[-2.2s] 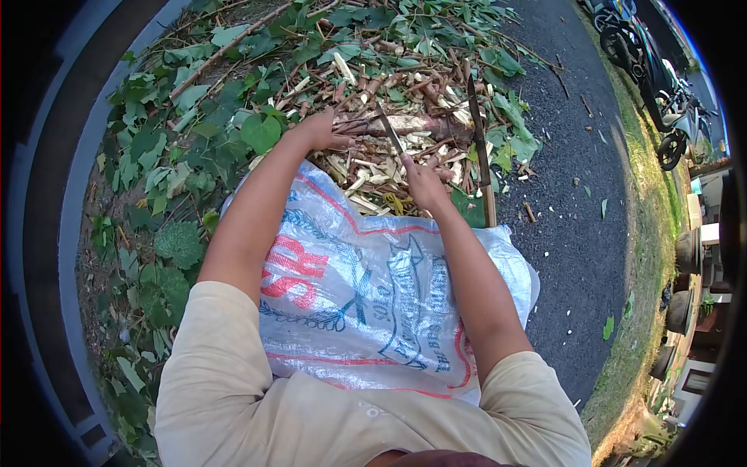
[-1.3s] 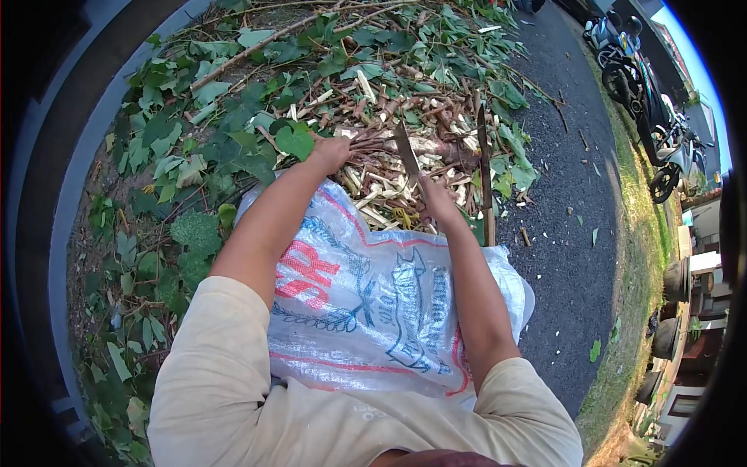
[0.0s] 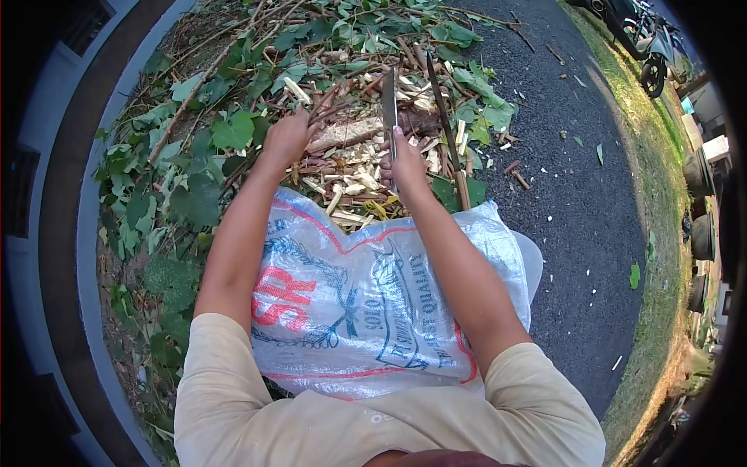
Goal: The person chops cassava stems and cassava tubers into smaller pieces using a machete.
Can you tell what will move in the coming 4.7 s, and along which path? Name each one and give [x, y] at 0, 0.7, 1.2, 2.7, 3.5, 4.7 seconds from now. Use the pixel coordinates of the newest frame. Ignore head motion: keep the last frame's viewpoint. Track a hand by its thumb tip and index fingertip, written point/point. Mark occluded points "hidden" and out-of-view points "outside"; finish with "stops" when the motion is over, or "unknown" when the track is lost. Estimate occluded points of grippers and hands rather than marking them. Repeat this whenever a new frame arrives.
steel cleaver: [390, 111] [356, 131] [357, 130] [281, 68] outside [336, 130]
bunch of leafy cassava stems: [321, 111] [320, 137] [311, 150] [323, 142] stops
left hand: [317, 127]/[302, 124] [319, 156]/[302, 138] [299, 165]/[293, 164] [321, 160]/[306, 159] stops
right hand: [398, 129]/[384, 149] [374, 150]/[380, 172] [372, 150]/[379, 172] [317, 87]/[321, 110] [305, 12]/[302, 56] [351, 150]/[360, 173]

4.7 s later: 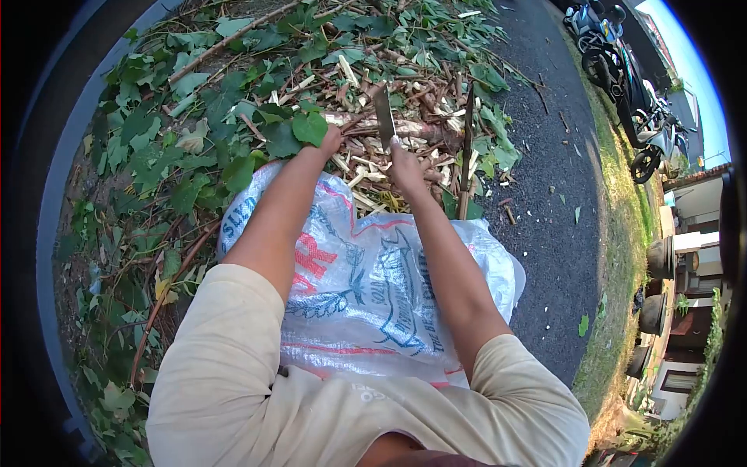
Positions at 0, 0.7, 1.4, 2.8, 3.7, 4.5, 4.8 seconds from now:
steel cleaver: [385, 119] [375, 106] [383, 122] [428, 125] [392, 130] [402, 123] [412, 117]
bunch of leafy cassava stems: [353, 125] [349, 127] [349, 124] [369, 63] [365, 112] [324, 124] [303, 70]
left hand: [343, 139]/[334, 138] [343, 138]/[330, 133] [341, 132]/[327, 128] [370, 73]/[345, 73] [365, 144]/[358, 98] [309, 145]/[304, 127] [279, 83]/[274, 75]
right hand: [394, 141]/[390, 164] [393, 121]/[400, 140] [397, 145]/[391, 165] [422, 146]/[409, 161] [396, 154]/[393, 167] [405, 148]/[399, 161] [416, 142]/[404, 160]

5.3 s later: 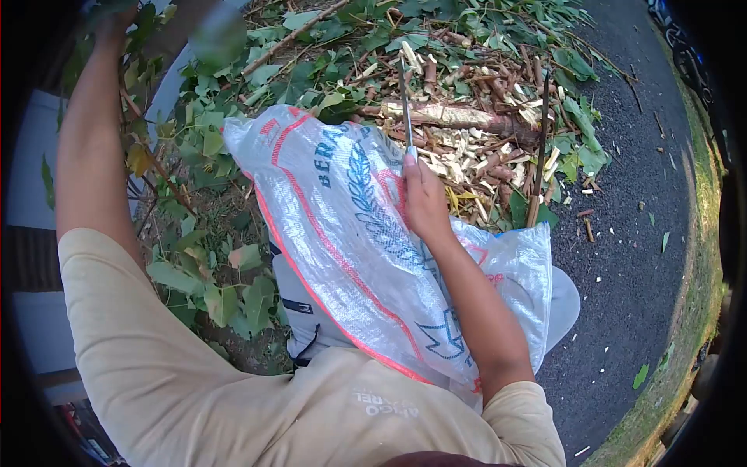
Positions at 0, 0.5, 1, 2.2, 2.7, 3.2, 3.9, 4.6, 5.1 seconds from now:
steel cleaver: [406, 111] [404, 140] [504, 133] [473, 135] hidden outside [471, 37] [470, 135] [473, 146]
bunch of leafy cassava stems: [131, 47] [153, 87] [423, 99] [397, 109] [404, 112] stops
left hand: [138, 8]/outside outside [426, 108]/[431, 97] [396, 128]/[392, 104] [405, 130]/[391, 105] [407, 127]/[390, 97] [397, 118]/[391, 97] [400, 127]/[392, 97] [396, 133]/[391, 92]
right hand: [408, 162]/[403, 179] [427, 196]/[412, 220] [496, 169]/[484, 191] [456, 168]/[462, 166] outside [432, 3]/[455, 23] [453, 71]/[466, 92] [471, 174]/[475, 185] [461, 187]/[470, 189]

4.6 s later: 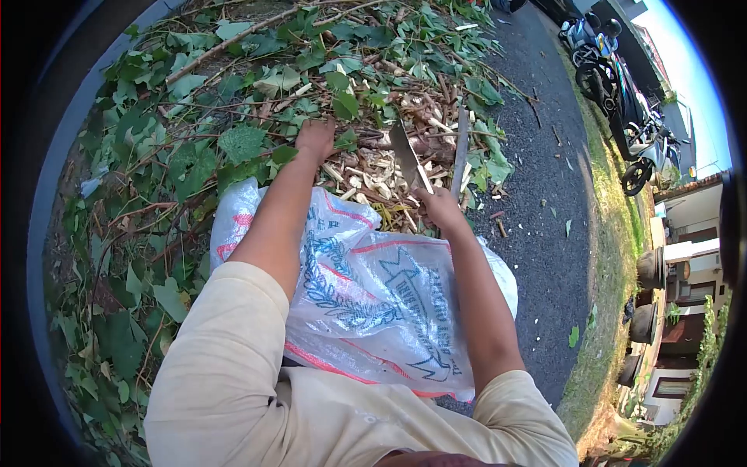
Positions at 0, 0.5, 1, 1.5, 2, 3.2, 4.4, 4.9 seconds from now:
steel cleaver: [406, 155] [404, 165] [387, 167] stops
bunch of leafy cassava stems: [338, 134] [343, 133] [314, 128] stops
left hand: [335, 148]/[329, 118] [331, 153]/[330, 113] [410, 176]/[399, 147] [444, 274]/[461, 207] [445, 255]/[462, 193] [444, 264]/[453, 183] [387, 148]/[445, 189] [389, 142]/[440, 185]
right hand: [414, 189]/[416, 198] [400, 202]/[404, 203] [461, 166]/[438, 156] [534, 193]/[496, 151] [528, 191]/[487, 147] [526, 195]/[479, 147] [430, 189]/[445, 144] [413, 191]/[439, 146]

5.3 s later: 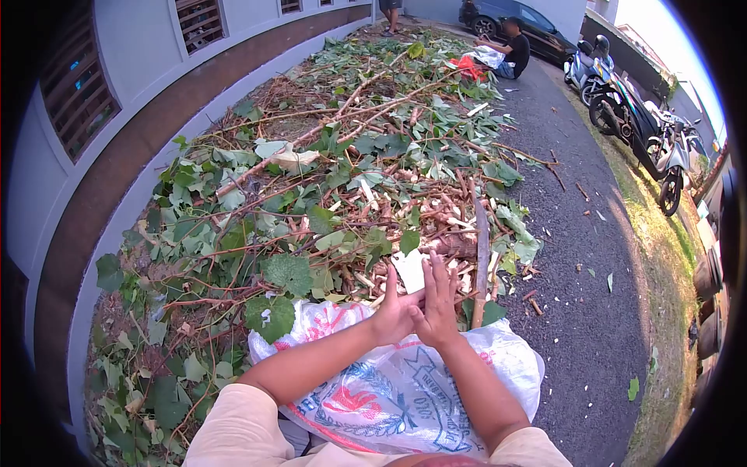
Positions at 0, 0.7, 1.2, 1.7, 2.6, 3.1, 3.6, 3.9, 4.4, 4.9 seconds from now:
steel cleaver: [410, 271] [410, 271] [410, 271] [410, 271] [417, 278] [419, 276] [423, 270] [437, 270] [426, 263] [179, 357]
white printed rice sack: [391, 385] [391, 385] [396, 377] [387, 389] [366, 386] stops
long reddish leafy branch: hidden hidden hidden hidden hidden [216, 233] [220, 244] [208, 208] [141, 146] [141, 158]
left hand: [385, 266]/[443, 285] [313, 220]/[373, 213] [299, 315]/[301, 309] [255, 315]/[253, 295] [183, 292]/[178, 279] [180, 262]/[170, 245] [197, 296]/[193, 296] [181, 260]/[177, 259] [111, 201]/[109, 199] [110, 190]/[111, 181]
right hand: [404, 309]/[423, 264] [409, 331]/[409, 306] [508, 355]/[508, 345] [493, 335]/[496, 324] [427, 321]/[437, 312] [426, 315]/[437, 298] [438, 302]/[447, 284] [446, 292]/[453, 285] [439, 285]/[447, 282] [224, 393]/[234, 363]

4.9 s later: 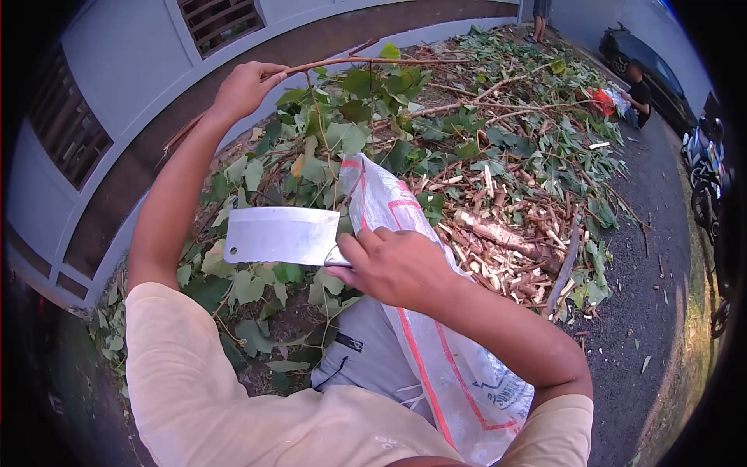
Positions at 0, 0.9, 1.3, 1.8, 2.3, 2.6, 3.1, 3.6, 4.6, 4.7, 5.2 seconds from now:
steel cleaver: [288, 237] [366, 75] [274, 181] [334, 166] [343, 171] [418, 135] [369, 159] [422, 57] [565, 238] [568, 238] [501, 214]
long reddish leafy branch: [321, 64] [268, 57] [243, 35] [175, 29] [163, 36] [123, 41] outside outside outside outside [599, 78]
left hand: [284, 76]/[283, 70] [220, 80]/[222, 71] [199, 69]/[199, 61] [148, 82]/[146, 81] [139, 79]/[139, 72] [129, 77]/[127, 71] outside outside unknown
right hand: [340, 272]/[364, 250] [362, 106]/[387, 101] [310, 180]/[336, 162] [355, 184]/[379, 170] [362, 194]/[385, 201] [428, 153]/[427, 178] [405, 216]/[425, 217] [430, 85]/[449, 90] [569, 265]/[553, 274] [570, 266]/[553, 276] [526, 279]/[532, 268]

